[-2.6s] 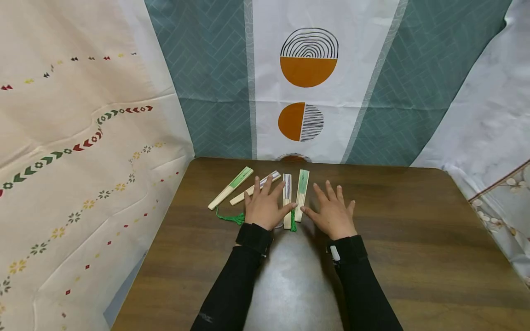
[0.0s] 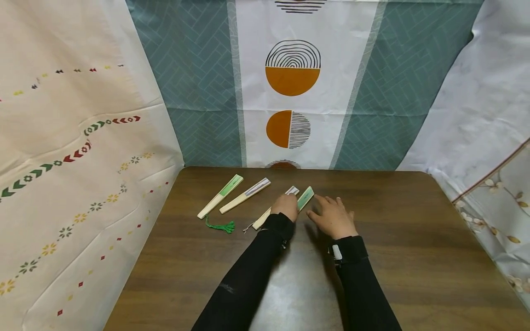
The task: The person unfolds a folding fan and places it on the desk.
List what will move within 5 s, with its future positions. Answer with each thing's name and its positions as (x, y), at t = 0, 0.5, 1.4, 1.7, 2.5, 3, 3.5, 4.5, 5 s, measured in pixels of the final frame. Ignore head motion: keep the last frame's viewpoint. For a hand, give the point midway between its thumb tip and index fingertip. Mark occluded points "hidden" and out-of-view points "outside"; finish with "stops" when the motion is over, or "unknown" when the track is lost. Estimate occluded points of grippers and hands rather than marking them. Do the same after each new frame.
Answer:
green folding fan: (300, 203) (301, 207) (297, 208) (298, 205) (300, 194) (300, 188) (299, 184) (301, 174) (301, 167)
white floral folding fan: (270, 212) (277, 203) stops
left hand: (293, 205) (299, 199) (291, 203) (292, 200) (281, 194) (277, 191) (274, 188) (266, 182) (264, 181)
right hand: (310, 203) (305, 195) (299, 203) (302, 201) (313, 195) (317, 191) (316, 190) (326, 186) (330, 183)

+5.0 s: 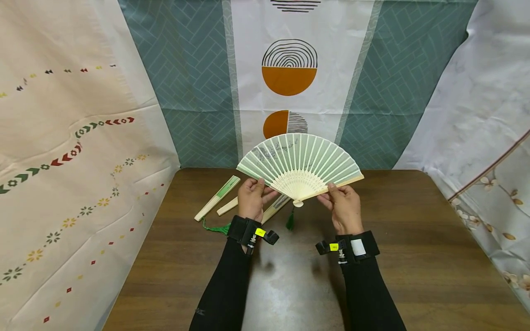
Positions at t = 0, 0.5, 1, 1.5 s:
green folding fan: (299, 167) (301, 164) (303, 163) (310, 164)
right hand: (328, 183) (332, 182) (335, 184) (341, 187)

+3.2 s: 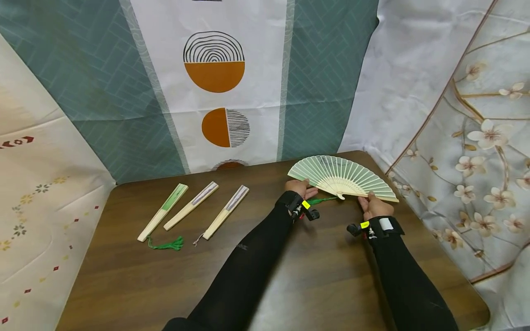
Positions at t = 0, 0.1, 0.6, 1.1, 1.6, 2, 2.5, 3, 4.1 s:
white floral folding fan: (226, 212) (226, 212) (226, 212) (226, 212) (226, 212) (226, 212) (210, 207) (214, 220) (189, 228)
left hand: (305, 180) (306, 179) (306, 180) (303, 179) (278, 181) (243, 187) (227, 209) (232, 214) (235, 205)
right hand: (370, 193) (371, 194) (371, 197) (375, 202) (349, 203) (276, 201) (239, 209) (237, 208) (236, 204)

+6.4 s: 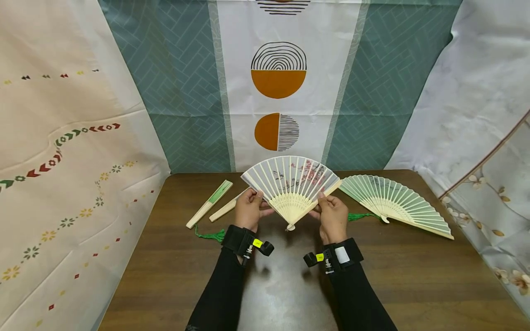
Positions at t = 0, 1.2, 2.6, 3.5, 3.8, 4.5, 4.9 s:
white floral folding fan: (291, 190) (290, 171) (344, 209) (371, 245) stops
left hand: (262, 193) (251, 187) (297, 211) (324, 231) (323, 232) (313, 229) (285, 206)
right hand: (316, 194) (325, 193) (382, 238) (414, 282) (413, 285) (417, 288) (398, 274)

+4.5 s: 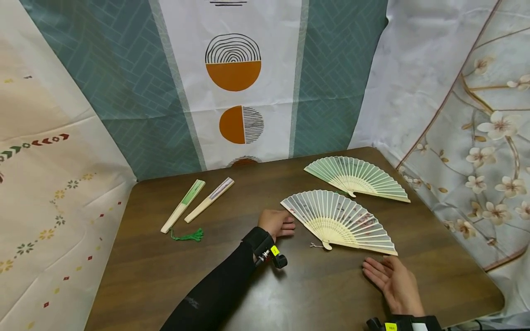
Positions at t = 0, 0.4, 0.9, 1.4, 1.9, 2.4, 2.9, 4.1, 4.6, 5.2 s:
white floral folding fan: (210, 200) (210, 200) (205, 201) (208, 206) (217, 209) (234, 196) (243, 215) (238, 210) (239, 206) (238, 198)
left hand: (287, 214) (257, 197) (224, 187) (222, 200) (225, 203) (243, 191) (250, 200) (243, 202) (240, 200) (233, 195)
right hand: (382, 253) (364, 243) (270, 202) (254, 204) (255, 205) (257, 194) (251, 197) (257, 201) (260, 199) (269, 192)

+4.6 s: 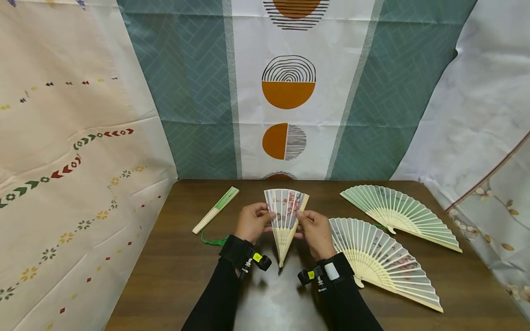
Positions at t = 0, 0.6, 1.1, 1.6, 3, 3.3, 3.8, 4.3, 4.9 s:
white floral folding fan: (285, 223) (285, 215) (286, 209) (286, 203) (287, 187) (286, 201) (277, 244) (281, 253) (285, 270)
left hand: (273, 213) (266, 207) (261, 205) (255, 202) (241, 198) (238, 208) (230, 244) (229, 256) (238, 263)
right hand: (293, 215) (303, 210) (308, 207) (315, 205) (330, 215) (329, 233) (320, 286) (329, 292) (329, 309)

